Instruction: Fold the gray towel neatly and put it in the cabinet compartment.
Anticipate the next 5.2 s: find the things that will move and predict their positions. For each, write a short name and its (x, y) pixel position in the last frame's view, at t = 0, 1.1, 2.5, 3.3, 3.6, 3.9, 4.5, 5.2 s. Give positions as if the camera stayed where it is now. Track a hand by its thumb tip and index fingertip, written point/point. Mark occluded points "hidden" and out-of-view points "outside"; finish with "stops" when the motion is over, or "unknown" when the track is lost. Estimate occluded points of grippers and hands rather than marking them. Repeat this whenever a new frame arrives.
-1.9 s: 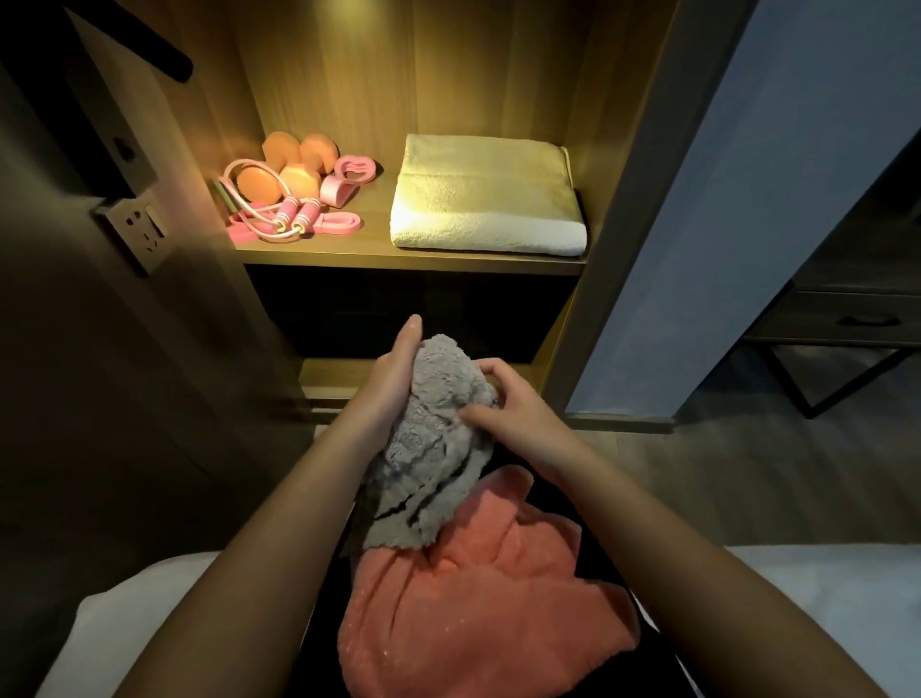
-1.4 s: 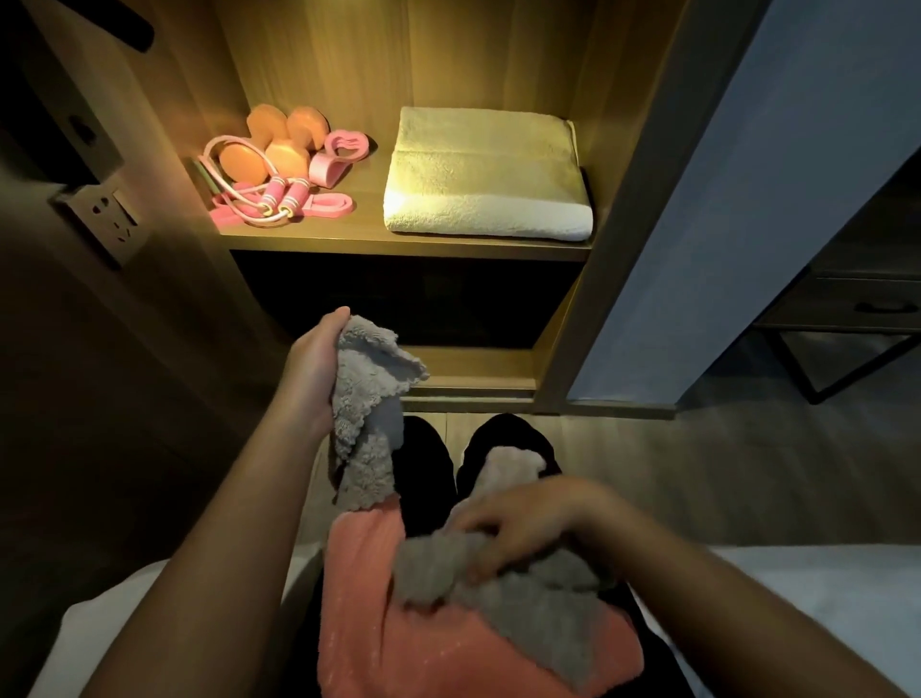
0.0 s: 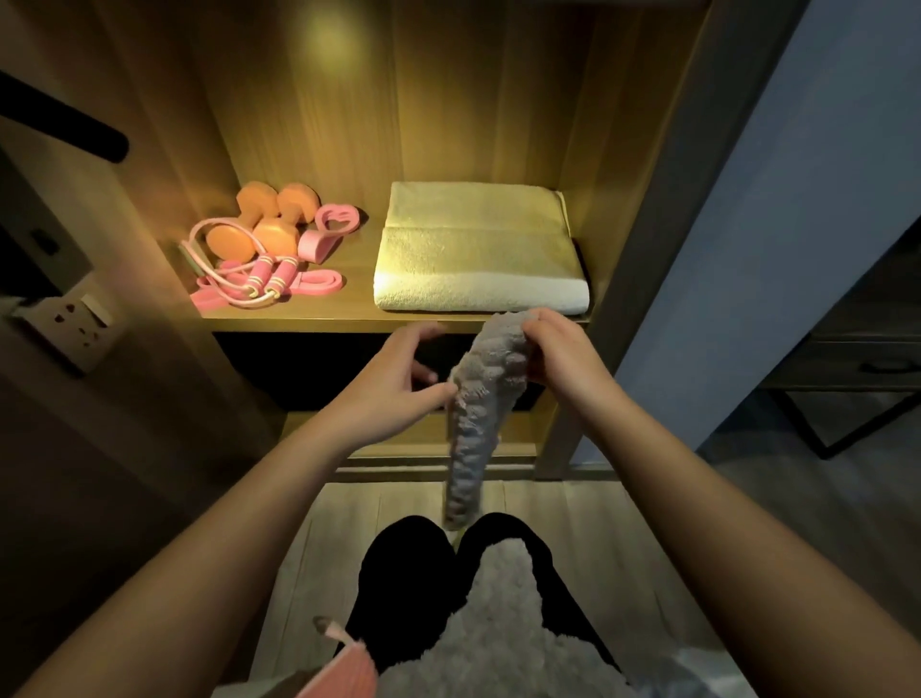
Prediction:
gray textured towel: (482, 403) (471, 314) (466, 291) (466, 307) (467, 312) (465, 294) (469, 273) (471, 280)
left hand: (458, 384)/(450, 330) (392, 252)/(392, 266) (395, 305)/(383, 279) (398, 374)/(394, 381) (390, 375)/(391, 380) (371, 336)/(382, 324) (386, 233)/(381, 242) (399, 246)/(391, 242)
right hand: (520, 322)/(512, 340) (570, 255)/(559, 261) (537, 307)/(545, 284) (529, 370)/(533, 372) (545, 375)/(545, 367) (571, 334)/(547, 322) (545, 239)/(550, 249) (529, 251)/(536, 252)

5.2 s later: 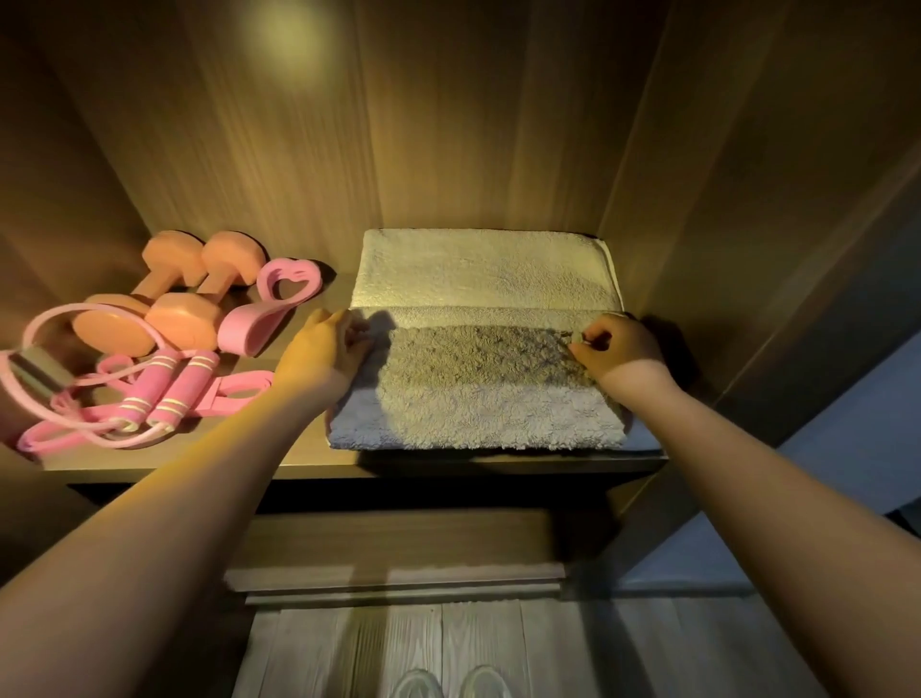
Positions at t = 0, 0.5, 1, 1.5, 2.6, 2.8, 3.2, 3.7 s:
gray textured towel: (482, 389) (480, 384) (510, 439) (541, 643) (486, 390) (489, 360) (491, 358) (495, 364)
left hand: (370, 338)/(360, 329) (348, 332)/(352, 305) (270, 368)/(298, 362) (58, 507)/(132, 494) (332, 335)/(341, 326) (362, 298)/(360, 300) (378, 295)/(372, 269) (489, 358)/(482, 315)
right hand: (571, 342)/(581, 345) (584, 336)/(598, 317) (717, 380)/(747, 396) outside/(915, 557) (613, 327)/(603, 339) (596, 301)/(593, 323) (588, 301)/(603, 287) (504, 356)/(501, 318)

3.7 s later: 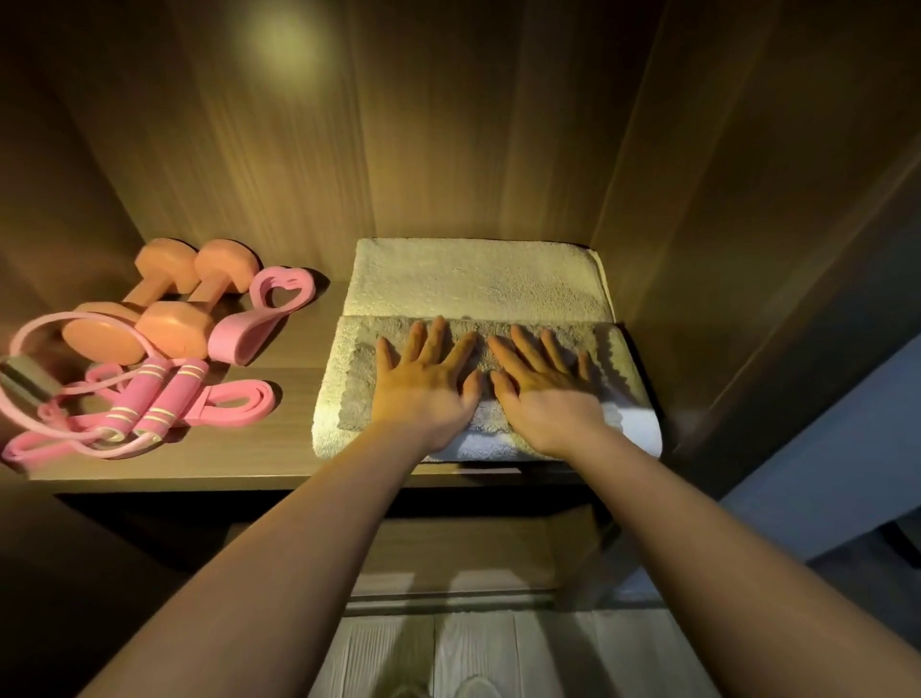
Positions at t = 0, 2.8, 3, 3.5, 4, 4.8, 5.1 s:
gray textured towel: (485, 377) (481, 371) (487, 366) outside outside hidden hidden
left hand: (478, 371)/(472, 327) (371, 333)/(363, 347) (358, 319)/(355, 326) outside outside unknown
right hand: (494, 369)/(491, 330) (585, 343)/(591, 350) (603, 329)/(604, 339) outside outside unknown

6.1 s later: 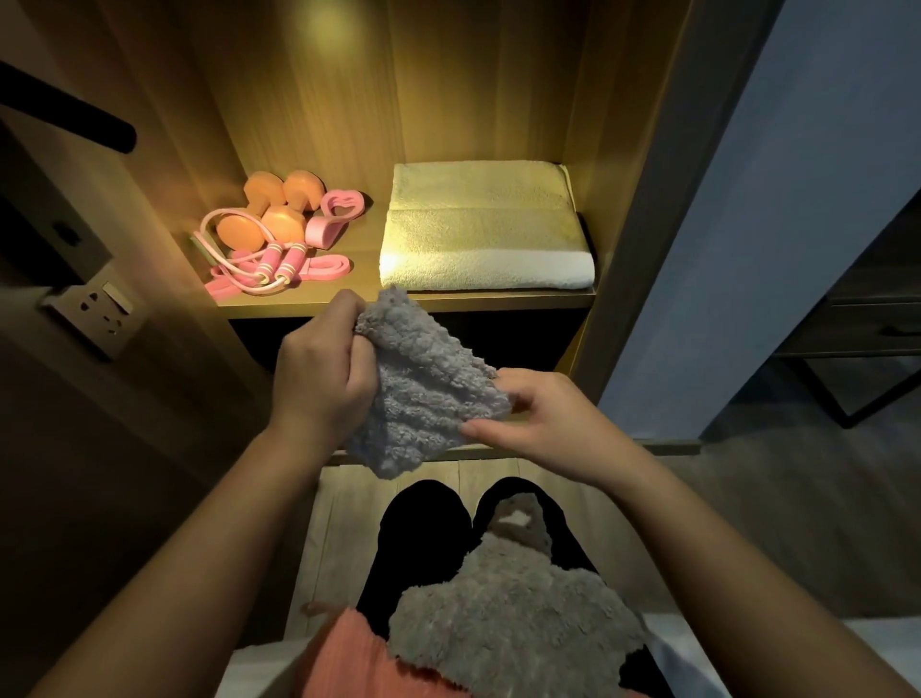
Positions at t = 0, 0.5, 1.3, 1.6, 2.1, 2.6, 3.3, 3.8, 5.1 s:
gray textured towel: (423, 386) (449, 370) (461, 350) (454, 374) (472, 368) (456, 272) (433, 172) (434, 183) (431, 179)
left hand: (359, 326)/(364, 332) (397, 295)/(393, 321) (382, 301)/(390, 329) (388, 311)/(399, 329) (412, 320)/(422, 347) (416, 250)/(412, 272) (399, 168)/(398, 162) (422, 179)/(420, 154) (445, 425)/(427, 382)
right hand: (459, 425)/(469, 426) (500, 363)/(506, 324) (521, 368)/(527, 338) (520, 420)/(490, 387) (540, 340)/(531, 376) (495, 248)/(496, 269) (461, 175)/(469, 166) (443, 178)/(447, 151) (487, 430)/(494, 365)

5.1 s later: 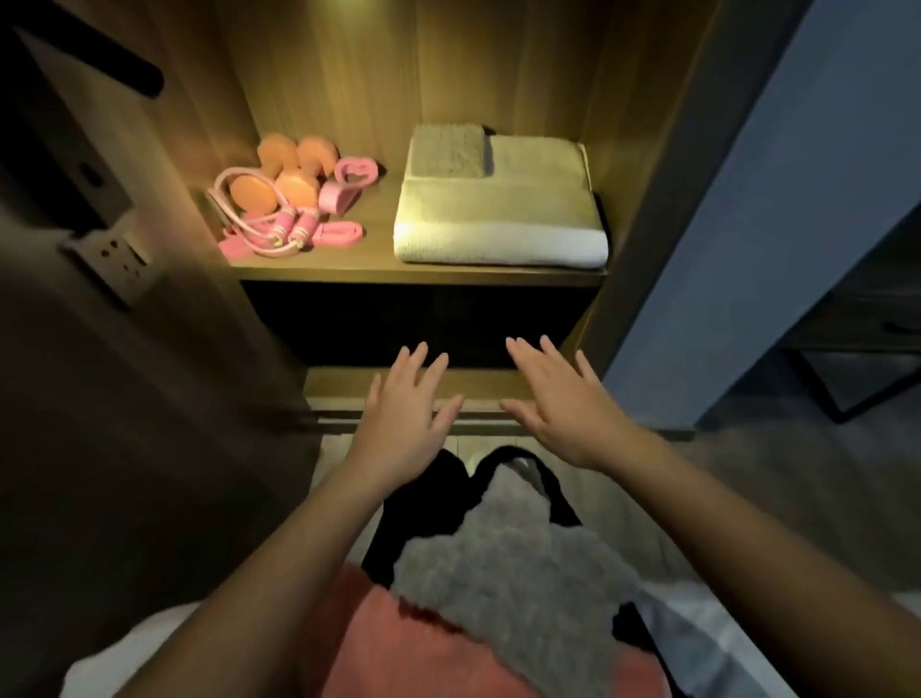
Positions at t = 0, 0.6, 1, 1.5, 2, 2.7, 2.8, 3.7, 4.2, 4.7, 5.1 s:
gray textured towel: (518, 583) (520, 607) (525, 595) (527, 585) (513, 558) (505, 403) (508, 384) (499, 239) (492, 252) stops
left hand: (458, 391)/(441, 349) (484, 523)/(482, 508) (473, 519)/(483, 510) (494, 506)/(476, 506) (446, 457)/(433, 457) (391, 322)/(407, 322) (391, 292)/(405, 299) (425, 192)/(429, 186) (473, 213)/(460, 195) (407, 277)/(389, 265) (436, 314)/(419, 302)
right hand: (499, 397)/(508, 335) (503, 516)/(501, 504) (518, 524)/(528, 511) (515, 492)/(542, 480) (546, 458)/(564, 443) (632, 330)/(631, 322) (629, 309)/(632, 301) (561, 197)/(561, 177) (506, 216)/(512, 197) (574, 291)/(592, 269) (549, 313)/(563, 313)

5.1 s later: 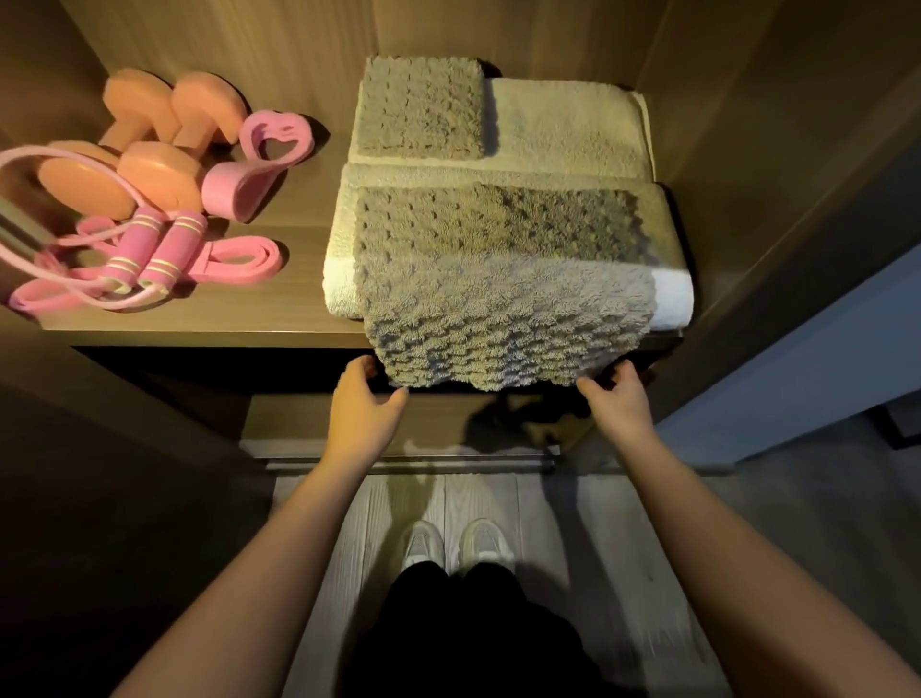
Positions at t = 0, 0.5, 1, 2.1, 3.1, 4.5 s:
gray textured towel: (504, 288) (503, 319) (510, 322) (499, 264) (518, 336) outside
left hand: (405, 388)/(379, 361) (383, 442)/(375, 448) (351, 434)/(370, 400) (378, 206)/(372, 206) (274, 282)/(258, 216) outside
right hand: (580, 377)/(598, 370) (615, 433)/(618, 439) (691, 418)/(660, 389) (607, 201)/(610, 214) (763, 290)/(794, 244) outside/(665, 696)

